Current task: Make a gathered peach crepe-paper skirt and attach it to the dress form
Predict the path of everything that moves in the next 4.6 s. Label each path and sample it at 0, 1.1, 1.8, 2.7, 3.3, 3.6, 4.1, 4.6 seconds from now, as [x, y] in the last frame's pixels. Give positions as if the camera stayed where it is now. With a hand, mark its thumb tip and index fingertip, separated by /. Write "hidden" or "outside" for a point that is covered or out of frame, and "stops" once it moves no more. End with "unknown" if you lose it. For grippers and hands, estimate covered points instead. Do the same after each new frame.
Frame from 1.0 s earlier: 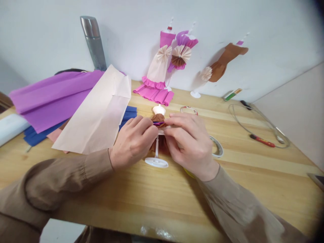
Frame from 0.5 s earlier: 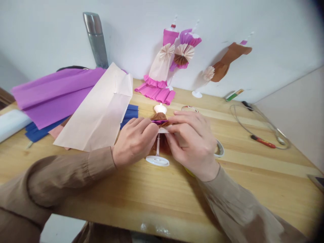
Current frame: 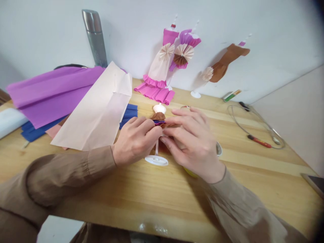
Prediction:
dress form with tiered crepe-paper dress: [159, 127] [168, 131] [176, 136] [172, 128] [172, 135] stops
left hand: [157, 132]/[154, 137] [161, 131]/[165, 129] [177, 133]/[177, 135] [174, 143]/[177, 144] [169, 134]/[176, 128] [170, 131]/[172, 130] [171, 129]/[170, 131] [169, 128]/[168, 133]
right hand: [165, 136]/[165, 135] [177, 141]/[184, 129] [188, 144]/[187, 147] [181, 150]/[182, 143] [181, 148]/[181, 139] [179, 145]/[184, 130] [179, 141]/[181, 139] [177, 144]/[183, 135]

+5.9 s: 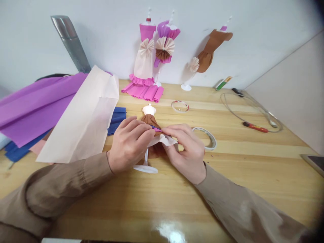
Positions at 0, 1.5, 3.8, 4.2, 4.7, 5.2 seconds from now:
dress form with tiered crepe-paper dress: [153, 134] [148, 138] [149, 117] [148, 116] [150, 114] [151, 117]
left hand: [155, 136]/[155, 137] [132, 148]/[143, 128] [130, 156]/[133, 154] [131, 151]/[133, 151] [130, 149]/[129, 147] [130, 155]/[136, 153]
right hand: [167, 140]/[161, 132] [157, 172]/[148, 163] unknown

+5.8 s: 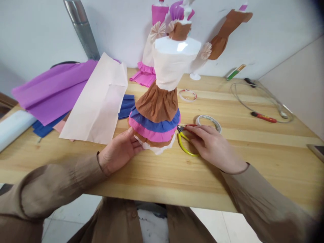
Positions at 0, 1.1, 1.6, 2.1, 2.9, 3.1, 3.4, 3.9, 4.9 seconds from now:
dress form with tiered crepe-paper dress: [160, 100] [138, 101] [138, 101] [146, 96] [146, 104] [150, 129] [155, 147] [156, 142] [154, 143]
scissors with red and yellow handles: [183, 131] [212, 149] [185, 116] [172, 102] [180, 128] [178, 126] [174, 121] stops
left hand: [136, 127]/[145, 129] [153, 147]/[153, 147] [119, 94]/[121, 96] [122, 84]/[131, 85] [126, 96]/[132, 99] [130, 113]/[136, 119] [131, 128]/[134, 129] [133, 116]/[147, 118] [142, 153]/[155, 136]
right hand: [192, 139]/[185, 128] [206, 157]/[201, 144] [173, 124]/[182, 114] [160, 109]/[172, 101] [178, 126]/[175, 123] [183, 121]/[178, 123] [206, 129]/[179, 99] [197, 136]/[174, 112] [165, 135]/[162, 133]

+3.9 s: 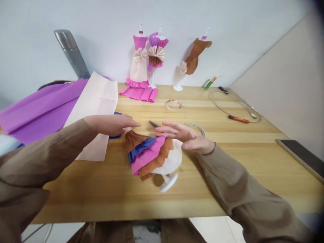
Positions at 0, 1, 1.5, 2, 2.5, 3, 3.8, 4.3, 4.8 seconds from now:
dress form with tiered crepe-paper dress: [149, 154] [147, 156] [143, 149] [144, 143] [147, 136] [146, 140] [145, 146] [145, 145] [144, 144]
left hand: [125, 130]/[139, 131] [136, 168]/[146, 149] [133, 139]/[138, 139] [131, 129]/[132, 135] [133, 125]/[137, 129] [147, 135]/[146, 121] [150, 165]/[155, 140] unknown
right hand: [183, 145]/[162, 124] [156, 147]/[152, 145] [154, 143]/[154, 140] [165, 136]/[169, 125] [158, 136]/[155, 137] [154, 135]/[156, 138] [152, 154]/[151, 161] [145, 151]/[153, 162] [146, 153]/[151, 160]

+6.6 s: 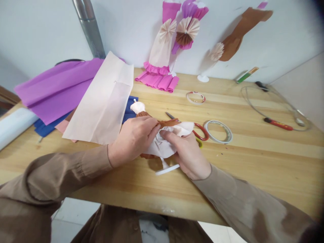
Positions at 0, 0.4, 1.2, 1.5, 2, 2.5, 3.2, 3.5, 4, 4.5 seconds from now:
dress form with tiered crepe-paper dress: [158, 136] [159, 136] [159, 136] [159, 136] [157, 133] [160, 134] [162, 130] [159, 126] [156, 128] [160, 131]
pleated blue crepe-paper piece: [130, 107] [130, 107] [130, 107] [130, 107] [130, 107] [130, 107] [151, 99] [151, 103] stops
left hand: [158, 125]/[153, 134] [161, 130]/[160, 132] [153, 125]/[154, 134] [153, 125]/[154, 134] [156, 121]/[155, 127] [165, 135]/[163, 116] [151, 111]/[155, 113] [146, 121]/[158, 117] [146, 131]/[143, 153] [164, 134]/[165, 137]
right hand: [159, 131]/[162, 127] [159, 131]/[162, 126] [159, 131]/[161, 123] [159, 131]/[161, 123] [198, 128]/[190, 129] [172, 124]/[174, 124] [178, 138]/[177, 133] [185, 130]/[179, 122] [167, 120]/[165, 127] [166, 130]/[165, 132]

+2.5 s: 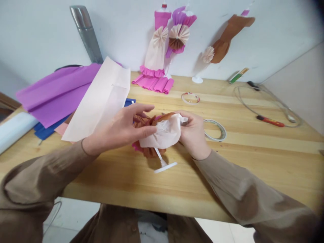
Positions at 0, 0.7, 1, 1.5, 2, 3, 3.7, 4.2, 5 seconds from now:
dress form with tiered crepe-paper dress: [154, 133] [157, 129] [153, 126] [152, 128] [154, 131] [156, 130] [156, 133] stops
pleated blue crepe-paper piece: [130, 103] [146, 100] [146, 105] stops
left hand: [158, 133]/[157, 116] [146, 112]/[150, 113] [141, 121]/[153, 117] [140, 130]/[138, 151] [158, 133]/[159, 136] [160, 128]/[162, 130] [161, 131]/[164, 129] [160, 131]/[162, 131] [154, 130]/[157, 127]
right hand: [166, 124]/[168, 124] [172, 136]/[171, 132] [175, 128]/[171, 121] [162, 120]/[160, 127] [160, 129]/[159, 131] [164, 129]/[168, 134] [161, 127]/[166, 133] [164, 127]/[162, 132] [158, 126]/[164, 134]

